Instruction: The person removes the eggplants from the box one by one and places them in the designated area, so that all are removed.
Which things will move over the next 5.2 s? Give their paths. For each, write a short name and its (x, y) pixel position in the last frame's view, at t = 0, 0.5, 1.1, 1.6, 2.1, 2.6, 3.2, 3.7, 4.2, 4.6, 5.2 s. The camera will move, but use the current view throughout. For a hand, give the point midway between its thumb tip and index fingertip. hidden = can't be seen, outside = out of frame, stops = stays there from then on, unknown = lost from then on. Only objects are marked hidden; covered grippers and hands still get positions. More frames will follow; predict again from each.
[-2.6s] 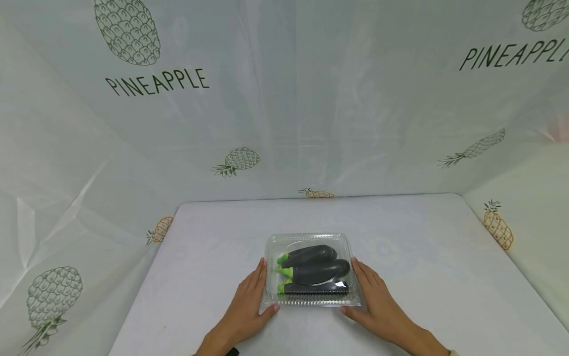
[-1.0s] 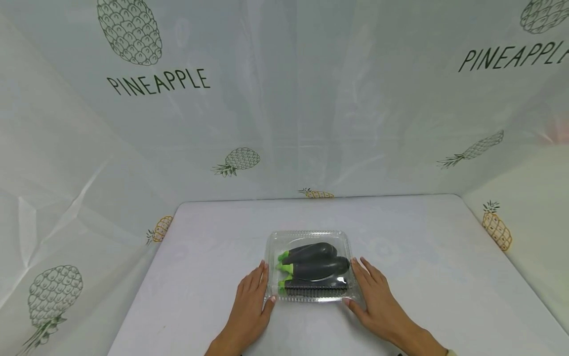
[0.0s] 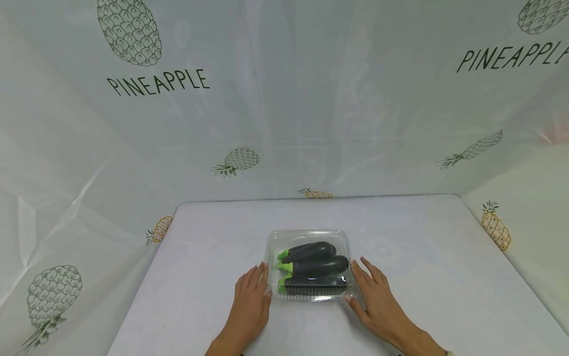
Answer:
clear plastic clamshell box: (310, 266) (310, 265) (309, 266) (308, 265) (310, 266) (311, 265) (312, 274) (315, 284) (315, 284) (316, 282) (318, 280)
left hand: (268, 284) (270, 283) (271, 285) (269, 280) (264, 269) (267, 267) (267, 276) (268, 287) (269, 288) stops
right hand: (352, 284) (352, 282) (358, 284) (356, 285) (361, 256) (361, 236) (356, 222) (352, 227) (348, 234) (347, 241) (330, 264)

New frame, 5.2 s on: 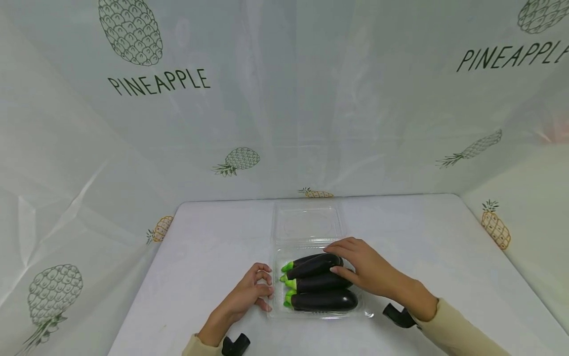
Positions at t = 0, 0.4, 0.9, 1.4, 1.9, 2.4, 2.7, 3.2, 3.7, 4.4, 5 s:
dark purple eggplant: (313, 264) (313, 264) (313, 265) (313, 263) (329, 245) (356, 228) (367, 220) (379, 214) (379, 218) (375, 220) (374, 219)
right hand: (331, 263) (327, 266) (326, 266) (333, 259) (353, 243) (381, 229) (392, 222) (404, 217) (400, 219) (397, 222) (389, 226)

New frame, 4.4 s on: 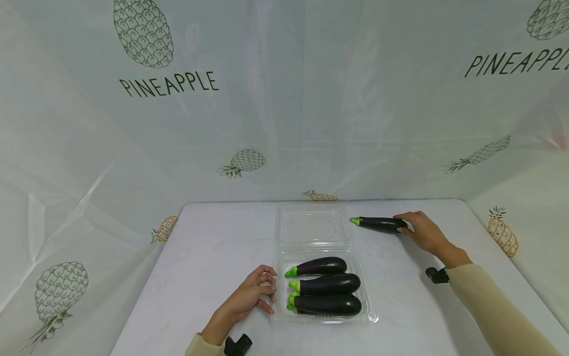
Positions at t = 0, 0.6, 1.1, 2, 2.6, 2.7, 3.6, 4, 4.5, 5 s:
dark purple eggplant: (325, 285) (325, 285) (325, 285) (325, 285) (325, 285) (326, 282) (342, 260) (359, 245) (380, 235) (391, 235)
right hand: (402, 226) (394, 230) (367, 251) (340, 285) (340, 285) (342, 283) (363, 261) (380, 248) (401, 240) (410, 240)

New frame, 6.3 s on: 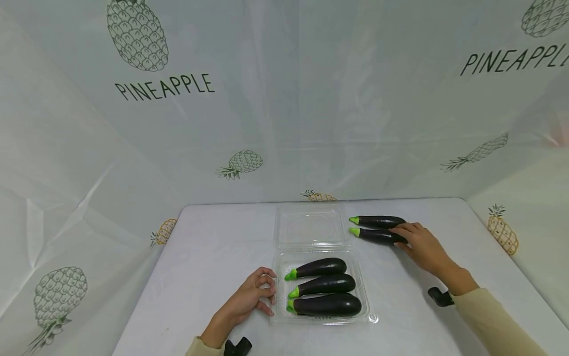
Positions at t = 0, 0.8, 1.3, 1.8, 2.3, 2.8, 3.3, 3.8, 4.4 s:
dark purple eggplant: (326, 306) (326, 306) (326, 306) (324, 304) (334, 285) (368, 253) (388, 244) (389, 245) (384, 247)
right hand: (398, 241) (359, 268) (342, 300) (341, 309) (355, 289) (391, 258) (412, 250) (411, 252) (405, 253)

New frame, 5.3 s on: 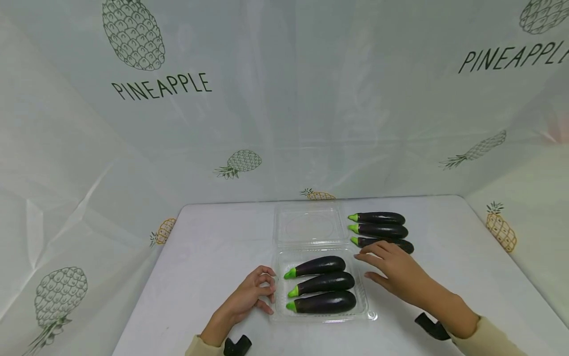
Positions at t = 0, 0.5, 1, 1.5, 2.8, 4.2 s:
dark purple eggplant: (323, 303) (323, 303) (322, 303) (322, 303) (323, 304) (385, 256)
right hand: (364, 271) (347, 301) (344, 308) (342, 309) (346, 303) (409, 262)

